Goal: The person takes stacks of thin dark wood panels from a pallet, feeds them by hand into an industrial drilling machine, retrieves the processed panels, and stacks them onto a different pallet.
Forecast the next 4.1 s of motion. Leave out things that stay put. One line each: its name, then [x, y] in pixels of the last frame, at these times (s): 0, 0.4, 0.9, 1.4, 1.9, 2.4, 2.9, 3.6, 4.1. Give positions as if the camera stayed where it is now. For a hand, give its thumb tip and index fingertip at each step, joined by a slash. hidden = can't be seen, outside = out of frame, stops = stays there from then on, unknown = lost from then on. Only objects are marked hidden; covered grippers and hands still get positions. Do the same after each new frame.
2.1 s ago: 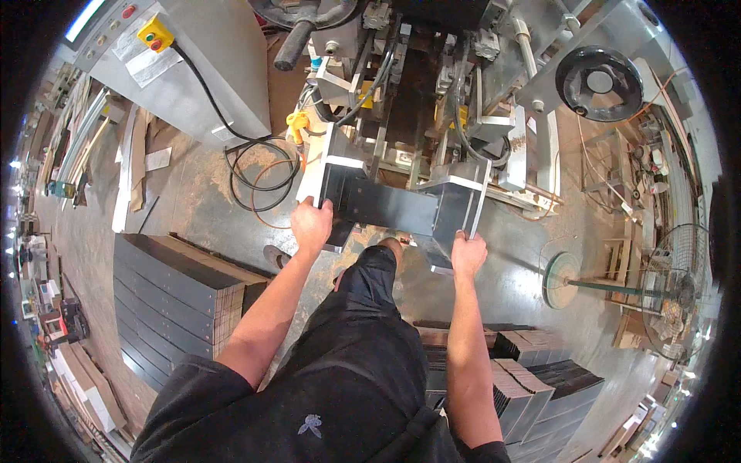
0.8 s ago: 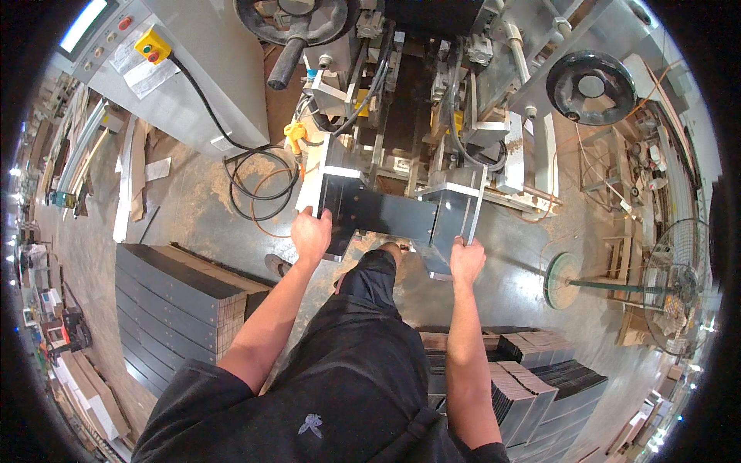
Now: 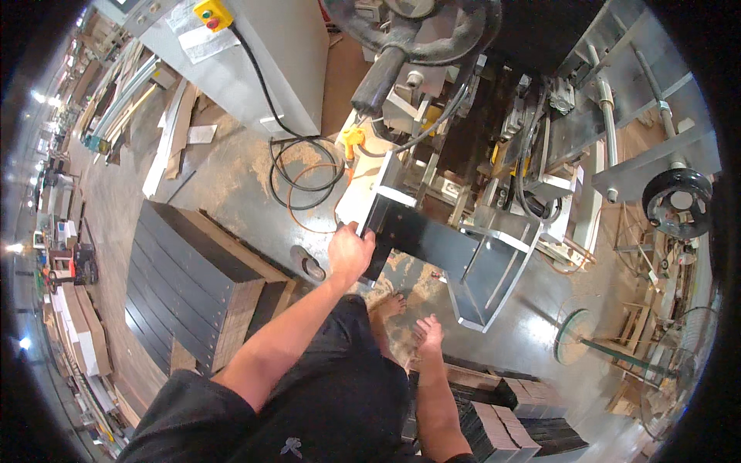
stack of dark drilled panels: [426, 241] [433, 239] [427, 238] [431, 245] [440, 314] [422, 321] [354, 324] [270, 415] [209, 415]
left hand: [369, 232]/[359, 236] [375, 232]/[365, 232] [374, 237]/[367, 236] [389, 226]/[371, 232] [315, 277]/[317, 285] [251, 349]/[254, 350] [273, 377]/[276, 377] [357, 440]/[363, 440] [313, 445]/[321, 441]
right hand: [435, 315]/[425, 317] [444, 257]/[429, 256] [445, 255]/[442, 243] [443, 263]/[446, 255] [450, 314]/[458, 292] [461, 322]/[453, 286] [415, 285]/[387, 266] [309, 378]/[283, 366] [220, 379]/[218, 375]

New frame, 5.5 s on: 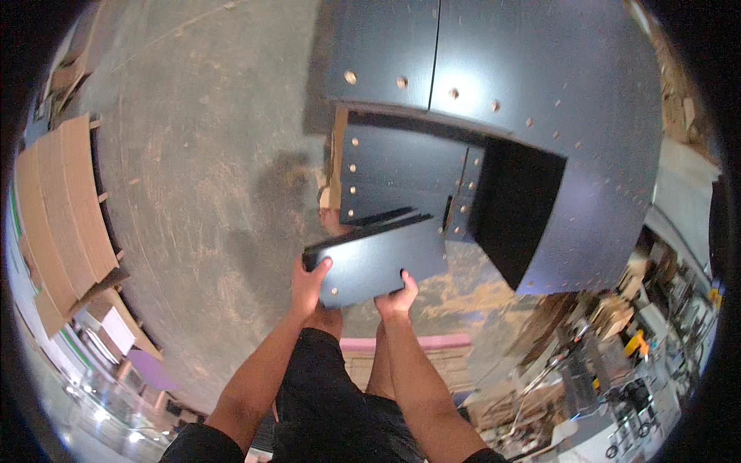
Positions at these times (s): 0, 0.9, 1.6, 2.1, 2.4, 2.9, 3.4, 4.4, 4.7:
stack of dark drilled panels: [376, 257] [398, 215] [407, 216] [403, 218] [421, 206] [453, 196] [461, 196] [469, 202] [469, 202]
left hand: [329, 262]/[320, 255] [343, 187]/[350, 189] [346, 189]/[350, 188] [349, 201]/[350, 198] [365, 225]/[365, 223] [420, 243]/[428, 257] [459, 208]/[433, 183] [288, 299]/[286, 300] [278, 270]/[278, 274]
right hand: [405, 274]/[398, 260] [440, 237]/[420, 219] [445, 223]/[463, 220] [442, 221]/[461, 215] [463, 182]/[477, 177] [461, 170]/[481, 154] [454, 248]/[444, 240] [441, 336]/[453, 320] [437, 393]/[444, 380]

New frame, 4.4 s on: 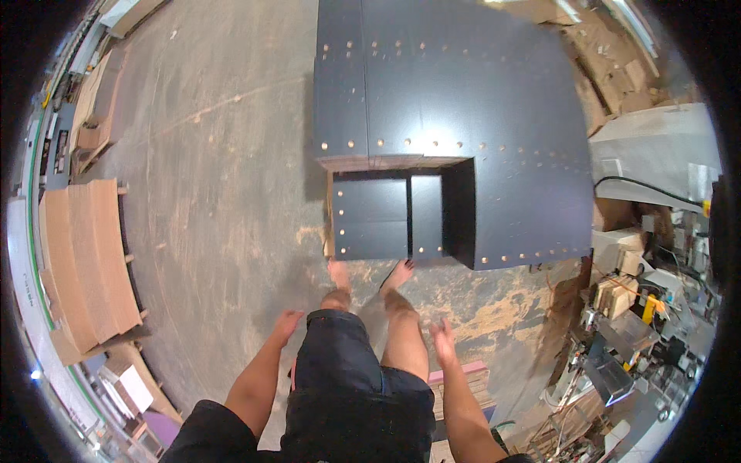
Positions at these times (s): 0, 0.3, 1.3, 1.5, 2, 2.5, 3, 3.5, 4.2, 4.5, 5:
left hand: [302, 312]/[301, 317] [293, 283]/[293, 288] [375, 285]/[366, 285] [419, 311]/[408, 315] [478, 314]/[466, 312] [559, 323]/[551, 314] [531, 374]/[526, 362] [506, 410]/[504, 399] outside/[377, 454] outside outside
right hand: [432, 328]/[442, 316] [441, 379]/[448, 371] [423, 399]/[418, 392] [451, 410]/[444, 403] [440, 421]/[432, 415] [447, 424]/[438, 415] [422, 440]/[415, 432] [381, 429]/[372, 420] outside/[265, 460] outside/[282, 462] [279, 462]/[281, 453]

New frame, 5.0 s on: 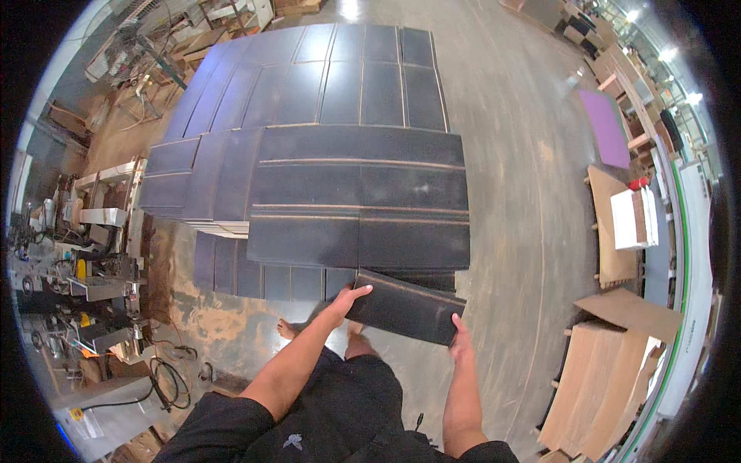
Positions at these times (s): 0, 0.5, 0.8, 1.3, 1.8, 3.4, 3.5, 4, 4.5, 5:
stack of dark grooved panels: [405, 308] [412, 310] [415, 313] [328, 337] [169, 386] [89, 368] [88, 368] [99, 382] [75, 399] hidden
left hand: [369, 286]/[369, 289] [370, 286]/[380, 294] [372, 294]/[375, 290] [280, 321]/[304, 317] [184, 377]/[194, 351] [122, 384]/[115, 358] [121, 384]/[114, 358] [113, 392]/[109, 369] unknown
right hand: [454, 316]/[449, 312] [459, 311]/[451, 308] [465, 313]/[460, 307] [371, 331]/[391, 293] [164, 416]/[148, 353] [72, 364]/[67, 355] [70, 363]/[66, 355] [79, 360]/[92, 368] [73, 368]/[81, 381] unknown

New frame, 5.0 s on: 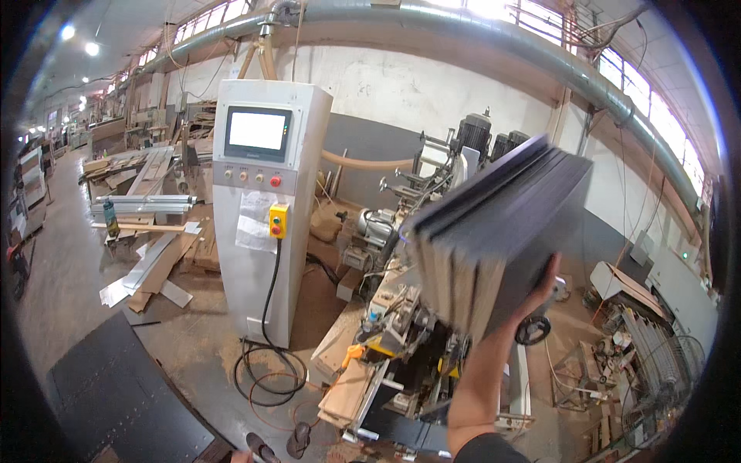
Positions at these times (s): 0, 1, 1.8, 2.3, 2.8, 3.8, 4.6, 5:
stack of dark grooved panels: [500, 231] [509, 193] hidden hidden hidden hidden hidden hidden
left hand: [268, 396]/[269, 392] [279, 384]/[279, 390] outside outside outside unknown
right hand: [551, 267]/[533, 245] [509, 174]/[506, 204] unknown

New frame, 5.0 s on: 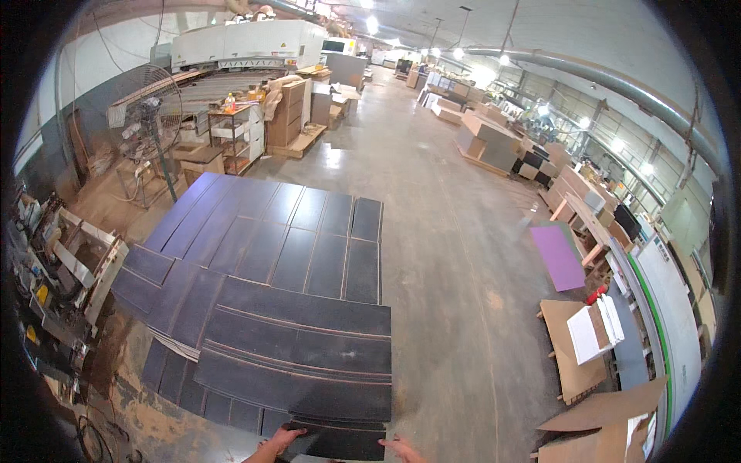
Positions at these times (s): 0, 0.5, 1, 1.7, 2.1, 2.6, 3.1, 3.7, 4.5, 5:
stack of dark grooved panels: [336, 441] [345, 444] [344, 445] outside outside outside hidden hidden hidden hidden
left hand: [305, 430]/[296, 423] [307, 446]/[291, 443] [312, 439]/[313, 445] outside outside outside unknown
right hand: [380, 439]/[395, 435] [379, 436]/[375, 432] [381, 428]/[380, 428] [302, 453]/[309, 424] outside/[122, 455] unknown

